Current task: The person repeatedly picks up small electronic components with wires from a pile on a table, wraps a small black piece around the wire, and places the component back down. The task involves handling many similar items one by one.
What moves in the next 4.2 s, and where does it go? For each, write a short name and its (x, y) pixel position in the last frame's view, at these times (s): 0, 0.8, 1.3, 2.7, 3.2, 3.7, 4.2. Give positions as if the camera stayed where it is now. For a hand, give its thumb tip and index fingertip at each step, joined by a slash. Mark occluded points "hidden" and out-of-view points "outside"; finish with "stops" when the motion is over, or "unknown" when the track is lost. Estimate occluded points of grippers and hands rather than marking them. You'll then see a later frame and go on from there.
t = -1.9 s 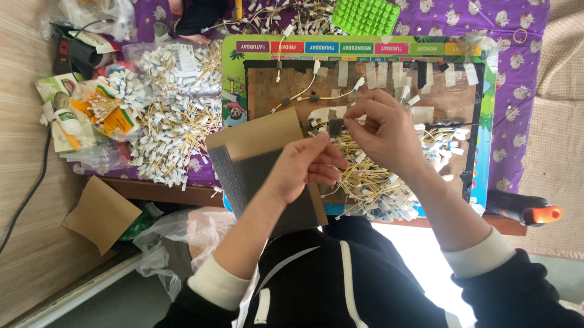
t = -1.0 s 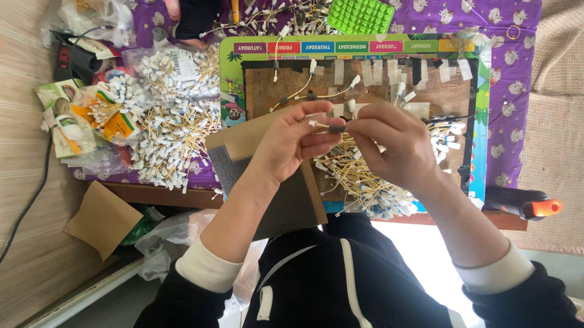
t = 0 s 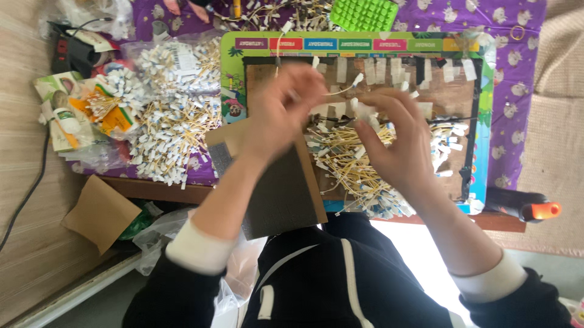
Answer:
yellow wire with white connectors: hidden (349, 134) (341, 120) (349, 120) (357, 118) (356, 134) (354, 137)
small black foam piece: hidden hidden (290, 163) (334, 126) (340, 120) (345, 133) (341, 133)
left hand: (317, 97)/(315, 82) (289, 164)/(296, 143) (282, 161)/(285, 153) (335, 129)/(327, 137) (307, 120)/(337, 139) (345, 141)/(346, 117) (326, 120)/(335, 106)
right hand: (360, 127)/(362, 116) (345, 144)/(345, 139) (338, 121)/(337, 117) (347, 125)/(348, 118) (357, 119)/(357, 116) (360, 137)/(359, 132) (355, 143)/(354, 139)

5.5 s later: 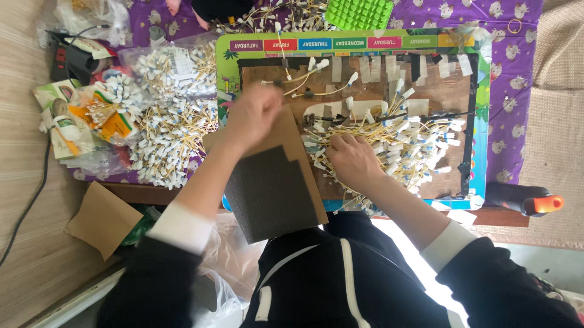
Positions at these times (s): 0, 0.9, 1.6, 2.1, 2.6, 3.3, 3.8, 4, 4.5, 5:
yellow wire with white connectors: hidden (330, 120) (340, 116) (342, 118) (344, 127) (351, 131) (347, 140) (301, 86) (272, 55) (272, 55)
small black foam piece: hidden (293, 132) (327, 123) (330, 121) (336, 113) (339, 125) (336, 137) (314, 116) (267, 71) (267, 71)
yellow wire with white connectors: hidden hidden hidden hidden hidden hidden hidden hidden (384, 148) (340, 119)
left hand: (278, 107)/(279, 95) (297, 143)/(282, 130) (326, 134)/(322, 138) (329, 122)/(323, 134) (295, 94)/(331, 111) (314, 109)/(329, 96) (347, 147)/(346, 130) (286, 78)/(281, 70) (273, 167)/(279, 146) (271, 170)/(268, 154)
right hand: (336, 159)/(332, 155) (329, 119)/(328, 115) (340, 121)/(340, 110) (341, 120)/(343, 115) (352, 126)/(351, 123) (354, 134)/(354, 130) (354, 138)/(350, 143) (369, 143)/(364, 133) (376, 148)/(376, 145) (336, 119)/(334, 113)

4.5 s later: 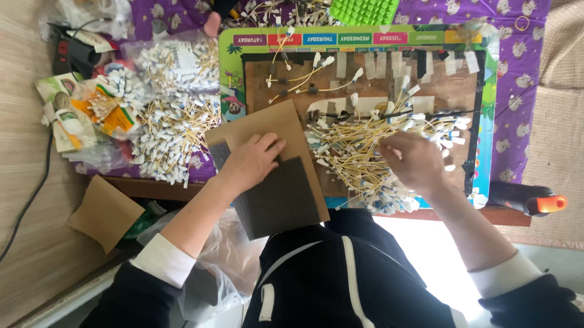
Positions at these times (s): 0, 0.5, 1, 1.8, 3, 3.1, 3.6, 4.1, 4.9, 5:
yellow wire with white connectors: (387, 149) (343, 120) (333, 120) (345, 117) (350, 135) (350, 135) (356, 144) (272, 62) (260, 53) (260, 53)
small black foam piece: hidden (273, 165) (302, 131) (331, 121) (338, 127) (339, 127) (346, 141) (260, 80) (268, 63) (268, 63)
yellow wire with white connectors: hidden hidden hidden hidden hidden hidden hidden hidden (343, 146) (340, 126)
left hand: (276, 167)/(281, 146) (273, 170)/(271, 154) (301, 143)/(293, 138) (330, 130)/(326, 136) (311, 109)/(328, 111) (306, 105)/(328, 107) (348, 151)/(354, 115) (263, 88)/(250, 61) (263, 171)/(259, 156) (265, 168)/(257, 151)
right hand: (379, 148)/(379, 145) (340, 119)/(338, 113) (327, 119)/(329, 117) (343, 123)/(341, 113) (352, 137)/(352, 133) (352, 137)/(353, 135) (363, 138)/(363, 149) (351, 176)/(346, 171) (353, 157)/(337, 148) (347, 135)/(338, 124)

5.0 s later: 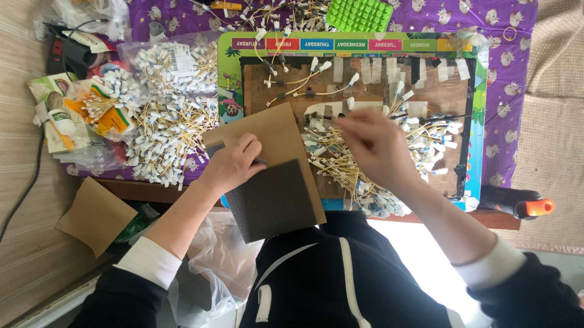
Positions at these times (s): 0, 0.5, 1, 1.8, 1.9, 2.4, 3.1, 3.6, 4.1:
yellow wire with white connectors: (339, 128) (333, 120) (342, 120) (344, 120) (345, 120) (349, 133) (350, 140) (350, 147) (275, 86)
small black foam piece: (259, 163) (282, 153) (326, 132) (331, 125) (332, 125) (334, 137) (338, 135) (297, 117) (266, 103)
left hand: (263, 168)/(256, 152) (286, 158)/(271, 146) (324, 142)/(321, 142) (330, 122)/(326, 135) (331, 123)/(327, 136) (313, 113)/(338, 121) (313, 121)/(326, 103) (339, 150)/(344, 133) (257, 137)/(261, 123)
right hand: (346, 136)/(338, 125) (326, 122)/(325, 115) (344, 125)/(340, 112) (345, 123)/(345, 117) (346, 121)/(348, 117) (350, 131)/(351, 127) (351, 142)/(354, 142) (353, 145)/(349, 151) (362, 181)/(350, 183)

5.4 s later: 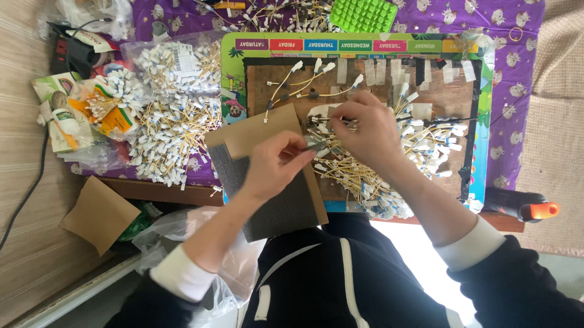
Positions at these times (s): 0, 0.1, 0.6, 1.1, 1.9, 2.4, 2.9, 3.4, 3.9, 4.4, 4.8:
yellow wire with white connectors: (339, 119) (345, 118) (349, 120) (351, 119) (350, 137) (358, 144) (313, 76) hidden hidden hidden hidden
small black foam piece: (316, 147) (328, 139) (333, 127) (335, 124) (338, 130) (346, 143) hidden hidden hidden hidden hidden
yellow wire with white connectors: hidden hidden hidden hidden hidden hidden hidden (360, 158) (344, 124) (330, 118) (340, 116)
small black foam piece: hidden hidden hidden hidden hidden hidden hidden hidden (228, 159) (272, 129) (332, 134)
left hand: (312, 155)/(305, 147) (325, 149)/(320, 144) (328, 136)/(326, 137) (321, 132)/(334, 152) (323, 120)/(332, 107) (344, 157)/(350, 109) (284, 77)/(284, 63) (233, 164)/(237, 139) (234, 164)/(224, 154) (272, 141)/(261, 136) (326, 145)/(321, 142)
right hand: (335, 119)/(336, 116) (341, 122)/(342, 115) (346, 124)/(344, 115) (351, 121)/(351, 118) (352, 141)/(354, 136) (364, 140)/(357, 149) (385, 118)/(378, 109) (356, 155)/(355, 155) (341, 127)/(341, 125) (325, 122)/(324, 119) (343, 122)/(336, 110)

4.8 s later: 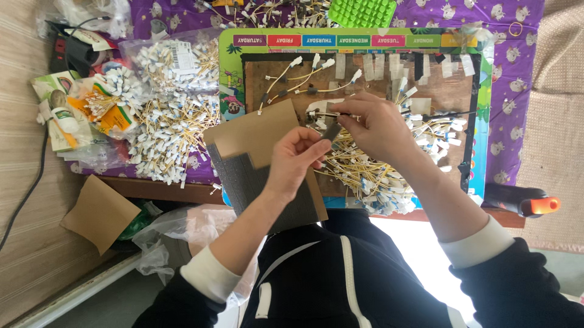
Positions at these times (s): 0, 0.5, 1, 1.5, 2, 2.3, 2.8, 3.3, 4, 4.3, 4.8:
yellow wire with white connectors: (339, 114) (343, 114) (346, 117) (350, 131) (346, 131) (346, 135) (339, 130) (273, 52) hidden hidden hidden
small black foam piece: (331, 132) (330, 123) (333, 121) (335, 130) (333, 129) (336, 134) (318, 118) hidden hidden hidden hidden
yellow wire with white connectors: hidden hidden hidden hidden hidden hidden hidden hidden hidden (345, 158) (330, 118)
left hand: (325, 143)/(321, 140) (326, 131)/(324, 132) (328, 126)/(331, 138) (318, 114)/(337, 118) (313, 113)/(328, 106) (323, 129)/(328, 104) (311, 111)/(308, 94) (264, 59)/(257, 41) (225, 160)/(228, 143) (224, 162)/(220, 147) (224, 161)/(210, 151)
right hand: (342, 120)/(335, 108) (343, 122)/(337, 110) (349, 119)/(349, 115) (353, 130)/(354, 128) (349, 134)/(351, 133) (348, 137)/(348, 134) (357, 150)/(344, 123) (394, 158)/(385, 155) (364, 166)/(358, 161) (351, 163)/(346, 158) (327, 121)/(326, 113)

